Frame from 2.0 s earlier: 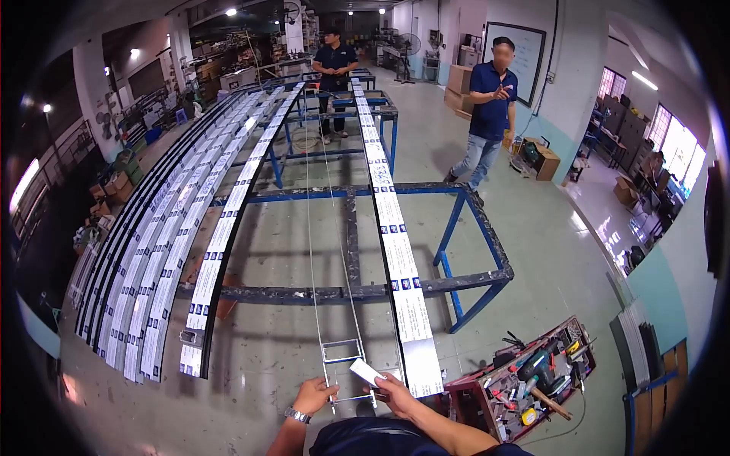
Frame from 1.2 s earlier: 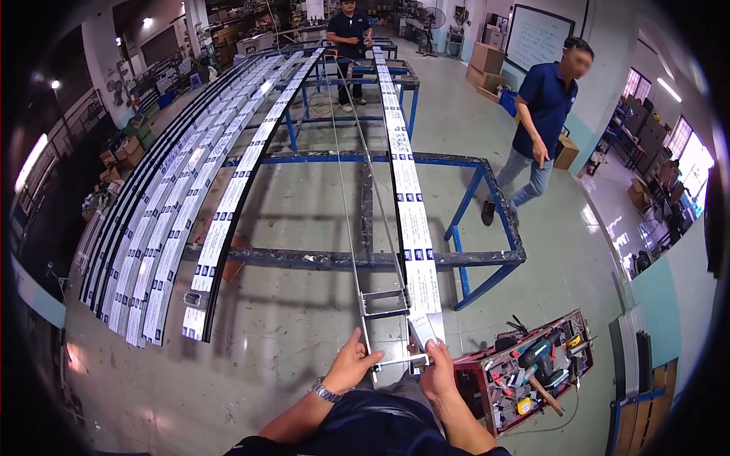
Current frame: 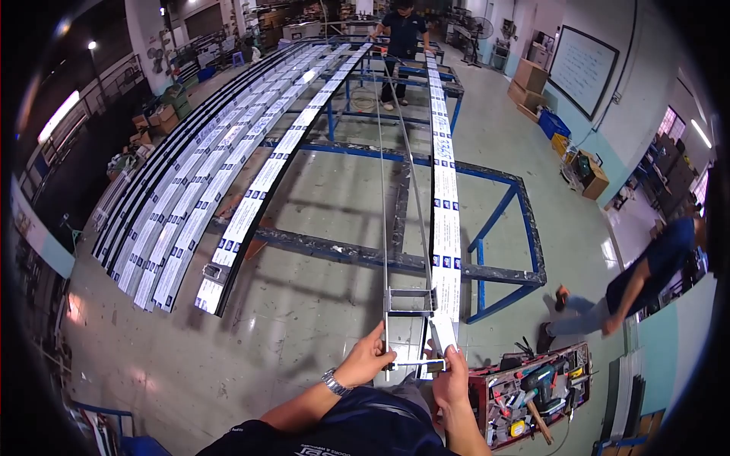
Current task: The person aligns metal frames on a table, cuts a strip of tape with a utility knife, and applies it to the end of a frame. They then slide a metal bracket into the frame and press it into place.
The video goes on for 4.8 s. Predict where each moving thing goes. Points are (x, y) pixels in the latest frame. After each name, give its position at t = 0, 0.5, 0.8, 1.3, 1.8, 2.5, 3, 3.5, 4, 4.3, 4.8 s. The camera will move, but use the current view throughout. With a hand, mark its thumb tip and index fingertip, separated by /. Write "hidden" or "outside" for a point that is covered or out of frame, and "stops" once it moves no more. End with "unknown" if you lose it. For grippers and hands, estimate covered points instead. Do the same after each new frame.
long thin metal frame with crossbars: (409, 293) (407, 294) (404, 295) (411, 296) (444, 316) (444, 329) (445, 325) (442, 323) (449, 323) (445, 322) (442, 321)
small silver metal bracket: (444, 332) (442, 332) (439, 333) (442, 335) (462, 352) (457, 369) (459, 361) (463, 358) (449, 334) stops
left hand: (396, 356)/(386, 322) (393, 354)/(381, 321) (389, 354)/(377, 320) (396, 357)/(385, 322) (423, 367)/(419, 337) (423, 379)/(419, 351) (424, 373)/(420, 357) (427, 360)/(420, 342) (428, 358)/(416, 336) (423, 350)/(419, 330) (445, 345)/(453, 316)
right hand: (452, 348)/(442, 340) (450, 348)/(439, 339) (449, 347)/(435, 339) (452, 348)/(440, 341) (468, 364)/(463, 358) (465, 377)/(460, 373) (468, 369)/(463, 366) (471, 365)/(470, 358) (462, 346)/(468, 325) (457, 344)/(461, 323) (451, 343)/(460, 317)

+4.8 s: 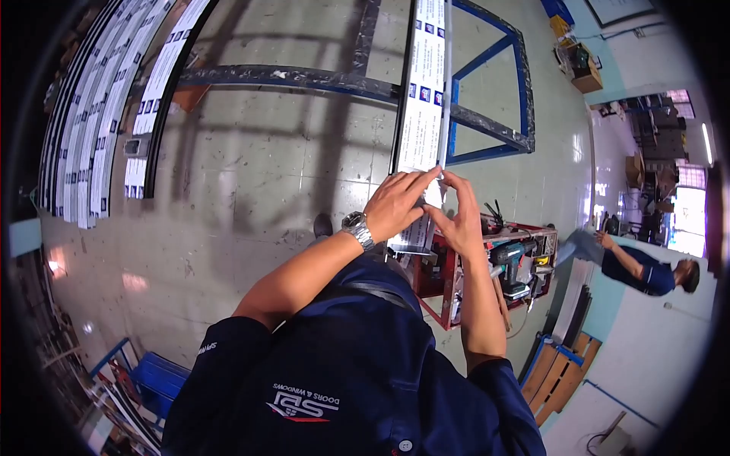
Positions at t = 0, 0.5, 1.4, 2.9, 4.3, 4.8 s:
left hand: (421, 210)/(436, 171) (416, 208)/(415, 169) (398, 205)/(395, 166) (410, 181)/(397, 173) (409, 184)/(406, 171) (414, 184)/(405, 168)
right hand: (430, 207)/(445, 174) (433, 211)/(444, 183) (431, 199)/(432, 172) (429, 200)/(430, 175) (419, 222)/(435, 194) (427, 214)/(434, 194)

